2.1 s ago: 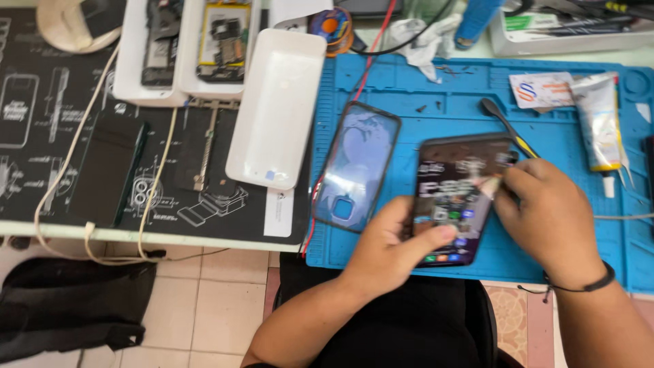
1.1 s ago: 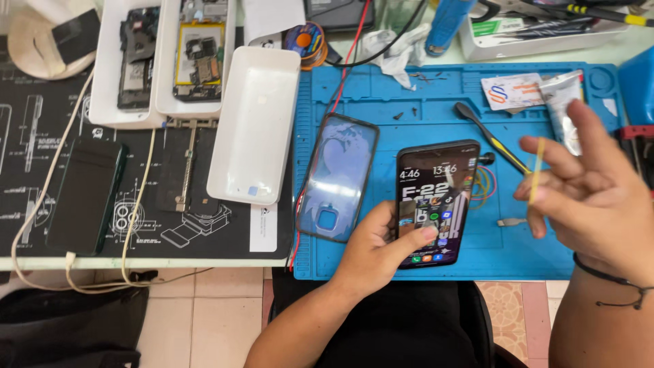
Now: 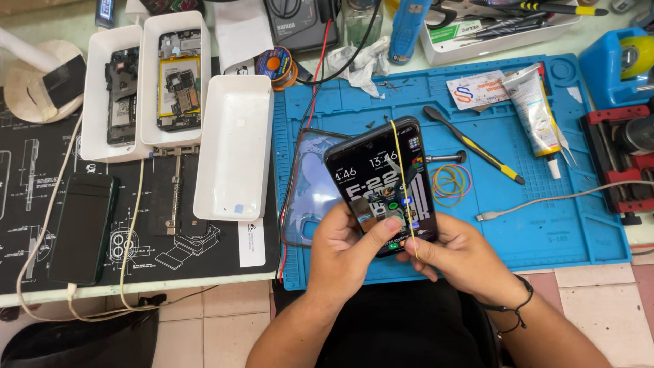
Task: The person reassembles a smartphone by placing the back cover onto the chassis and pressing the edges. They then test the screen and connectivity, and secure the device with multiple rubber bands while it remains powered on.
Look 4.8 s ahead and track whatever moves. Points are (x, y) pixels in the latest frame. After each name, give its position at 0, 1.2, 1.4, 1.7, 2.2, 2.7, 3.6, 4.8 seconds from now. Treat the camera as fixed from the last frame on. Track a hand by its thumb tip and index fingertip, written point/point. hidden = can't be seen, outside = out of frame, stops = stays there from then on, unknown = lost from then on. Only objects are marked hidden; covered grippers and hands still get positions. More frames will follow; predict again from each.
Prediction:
blue-backed smartphone: (383, 186) (421, 205) (428, 207) (438, 194) (346, 135) (347, 143) (370, 172) (438, 225)
yellow rubber band: (405, 188) (427, 213) (431, 223) (423, 207) (368, 197) (426, 239) (430, 246) (445, 218)
left hand: (391, 224)/(386, 204) (422, 156)/(406, 138) (417, 153)/(408, 150) (447, 197)/(450, 176) (355, 154)/(348, 131) (343, 141)/(333, 125) (368, 180)/(364, 157) (428, 207)/(436, 195)
right hand: (412, 242)/(402, 234) (445, 258)/(436, 258) (451, 260)/(440, 258) (456, 254)/(444, 248) (504, 322)/(474, 309) outside (579, 247)/(506, 178) (461, 281)/(446, 268)

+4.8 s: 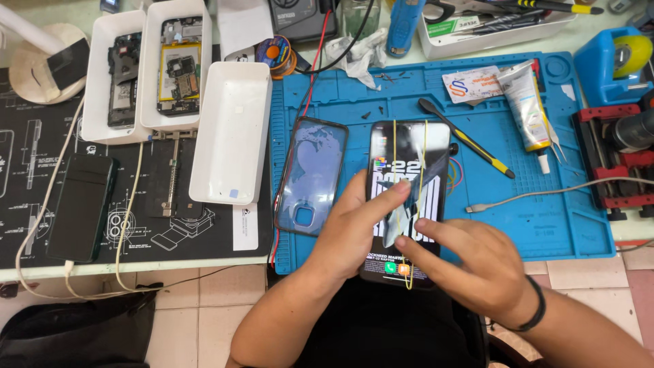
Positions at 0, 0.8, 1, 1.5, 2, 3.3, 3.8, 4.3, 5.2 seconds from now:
blue-backed smartphone: (406, 202) (461, 195) (462, 193) (450, 193) (444, 189) (436, 182) (411, 178) (421, 235) (442, 222)
yellow rubber band: (411, 194) (468, 195) (468, 193) (456, 191) (447, 187) (436, 182) (411, 178) (419, 235) (434, 211)
left hand: (396, 184)/(406, 175) (456, 207)/(483, 134) (457, 204)/(486, 125) (432, 207)/(440, 180) (419, 200)/(427, 178) (412, 220)/(409, 163) (406, 210)/(408, 170) (394, 266)/(391, 213) (390, 246)/(400, 223)
right hand: (424, 255)/(407, 239) (456, 217)/(458, 189) (458, 212)/(470, 176) (461, 206)/(478, 182) (459, 205)/(473, 178) (458, 175)/(451, 150) (452, 241)/(447, 208) (444, 265)/(453, 240) (474, 232)/(479, 197)

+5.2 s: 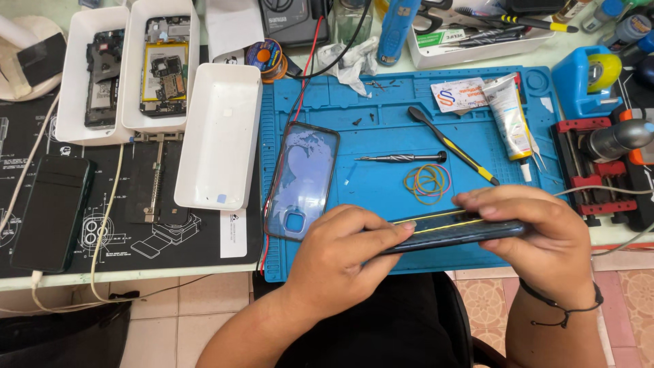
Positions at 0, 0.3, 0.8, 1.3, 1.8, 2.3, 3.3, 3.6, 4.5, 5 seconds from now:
blue-backed smartphone: (448, 231) (414, 221) (361, 202) (366, 205) (374, 212) (383, 198) (405, 208) (354, 208) (426, 234) (425, 236)
yellow rubber band: (439, 221) (416, 227) (363, 205) (368, 205) (382, 209) (385, 172) (402, 208) (360, 204) (426, 235) (425, 237)
yellow rubber band: hidden hidden (424, 179) (467, 166) (487, 195) (467, 193) (428, 260) (402, 209) (449, 235) (449, 237)
left hand: (396, 256)/(406, 233) (398, 260)/(411, 210) (349, 226)/(377, 186) (348, 236)/(383, 192) (380, 240)/(366, 177) (394, 240)/(376, 176) (392, 254)/(393, 186) (335, 254)/(354, 182) (408, 257)/(458, 246) (402, 257)/(449, 241)
right hand: (479, 241)/(483, 206) (441, 196)/(435, 173) (435, 189)/(429, 179) (500, 157)/(505, 163) (502, 192)/(514, 207) (493, 205)/(485, 208) (488, 362)/(470, 339) (480, 260)/(495, 242) (477, 212)/(458, 187) (474, 219)/(463, 197)

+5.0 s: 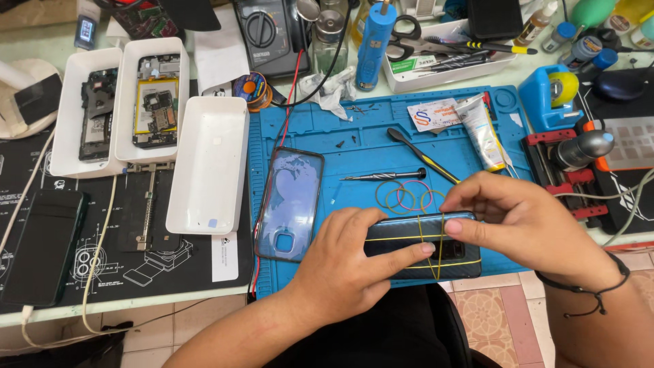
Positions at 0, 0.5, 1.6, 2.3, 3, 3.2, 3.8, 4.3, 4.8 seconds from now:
blue-backed smartphone: (409, 247) (419, 267) (397, 217) (379, 218) (382, 236) (386, 277) (324, 207) (333, 212) (361, 204)
yellow rubber band: (409, 248) (399, 267) (399, 219) (383, 219) (382, 236) (385, 289) (326, 210) (337, 214) (357, 194)
yellow rubber band: (431, 247) (438, 271) (411, 212) (390, 200) (336, 245) (360, 316) (336, 250) (339, 254) (342, 263)
yellow rubber band: (432, 201) (432, 201) hidden hidden hidden hidden (425, 192) (484, 182) (531, 186)
left hand: (388, 270)/(429, 251) (385, 298)/(417, 244) (392, 230)/(392, 203) (364, 228)/(365, 212) (249, 231)/(350, 242) (312, 260)/(386, 282) (329, 228)/(355, 212) (336, 240)/(352, 210) (379, 245)/(348, 185)
right hand: (454, 229)/(443, 208) (446, 291)/(430, 253) (419, 201)/(412, 193) (424, 199)/(425, 158) (418, 221)/(417, 190) (409, 248)/(394, 216) (424, 210)/(420, 188) (492, 190)/(490, 180) (508, 202)/(519, 196)

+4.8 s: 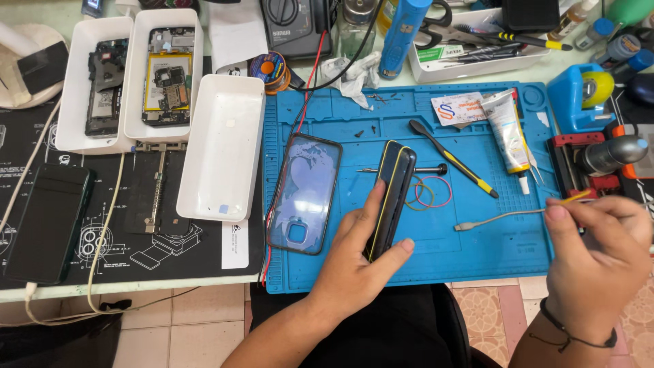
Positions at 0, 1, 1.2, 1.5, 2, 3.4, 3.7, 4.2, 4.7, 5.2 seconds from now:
blue-backed smartphone: (389, 206) (428, 252) (418, 250) (369, 207) (373, 218) (410, 242) (410, 241) (438, 239) (434, 237) (408, 214)
yellow rubber band: (386, 196) (424, 252) (414, 248) (364, 207) (380, 218) (412, 232) (413, 243) (436, 248) (432, 246) (411, 218)
yellow rubber band: (366, 266) (375, 288) (374, 292) hidden hidden hidden hidden hidden hidden (381, 252)
yellow rubber band: (570, 198) (466, 238) (447, 229) (415, 221) (427, 213) (451, 242) (451, 239) (463, 235) (454, 237) (426, 201)
left hand: (407, 250)/(376, 185) (399, 304)/(425, 233) (394, 309)/(413, 230) (377, 257)/(365, 188) (370, 264)/(370, 195) (384, 257)/(434, 253) (369, 277)/(417, 237) (455, 268)/(457, 228) (444, 244)/(451, 222) (394, 209)/(405, 175)
right hand: (545, 213)/(557, 209) (485, 271)/(479, 215) (457, 235)/(438, 198) (456, 278)/(469, 265) (498, 277)/(509, 265) (467, 234)/(456, 213) (479, 263)/(469, 212) (472, 245)/(474, 221) (472, 241)/(465, 214) (452, 214)/(447, 181)

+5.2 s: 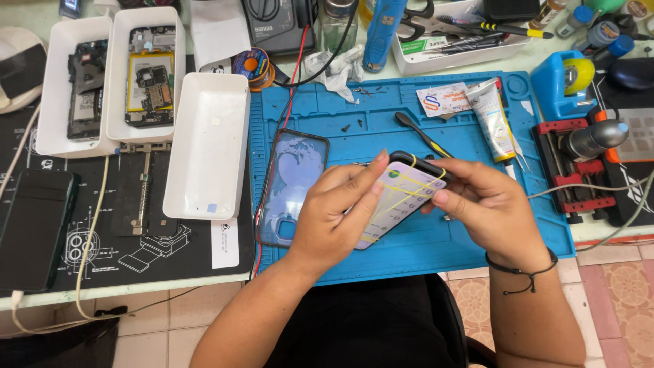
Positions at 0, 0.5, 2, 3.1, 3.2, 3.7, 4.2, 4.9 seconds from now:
blue-backed smartphone: (393, 199) (394, 197) (369, 192) (367, 235) (365, 233) (364, 235) (366, 230) (382, 192)
yellow rubber band: (396, 202) (394, 200) (369, 199) (365, 235) (365, 233) (365, 237) (364, 233) (383, 200)
yellow rubber band: (368, 238) (368, 239) (333, 185) (359, 206) (357, 205) (354, 209) (356, 206) (380, 170)
yellow rubber band: (411, 185) (408, 178) (411, 207) (388, 286) (388, 286) (387, 286) (393, 280) (386, 240)
left hand: (379, 194)/(387, 158) (380, 186)/(380, 146) (302, 192)/(331, 154) (324, 216)/(365, 159) (319, 219)/(363, 159) (331, 221)/(362, 159) (313, 210)/(364, 191) (388, 213)/(381, 186)
right hand: (438, 198)/(432, 166) (437, 191)/(431, 155) (423, 207)/(406, 189) (383, 281)/(382, 231) (381, 281)/(382, 232) (379, 278)/(380, 236) (379, 273)/(407, 221) (404, 224)/(410, 193)

